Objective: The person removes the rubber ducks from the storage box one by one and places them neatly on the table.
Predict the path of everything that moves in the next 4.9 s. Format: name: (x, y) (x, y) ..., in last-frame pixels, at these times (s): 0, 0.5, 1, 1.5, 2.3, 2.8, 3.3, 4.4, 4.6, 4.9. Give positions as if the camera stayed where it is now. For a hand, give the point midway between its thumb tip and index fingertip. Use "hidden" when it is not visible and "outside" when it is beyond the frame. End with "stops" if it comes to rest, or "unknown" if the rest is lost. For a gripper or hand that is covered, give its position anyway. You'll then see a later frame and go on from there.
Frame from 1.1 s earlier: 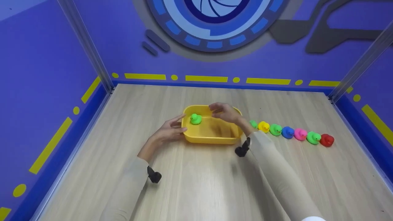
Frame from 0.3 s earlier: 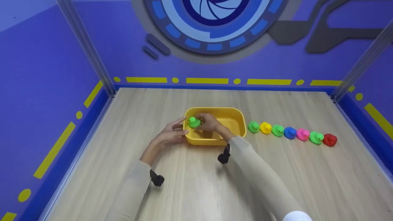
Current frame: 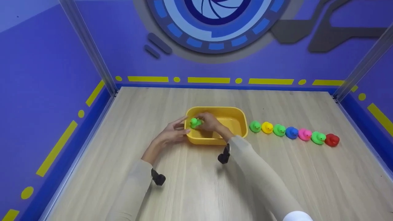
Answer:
green rubber duck: (195, 123) (197, 123) (201, 125) (202, 126) (216, 119) (232, 117) (251, 113) (308, 117) (313, 119) (323, 122)
right hand: (197, 126) (197, 129) (201, 129) (204, 129) (217, 122) (233, 119) (253, 114) (309, 119) (315, 121) (325, 123)

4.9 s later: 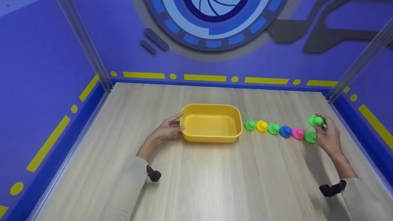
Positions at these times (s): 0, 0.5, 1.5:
green rubber duck: (316, 121) (332, 126) (341, 141)
right hand: (318, 122) (335, 128) (345, 142)

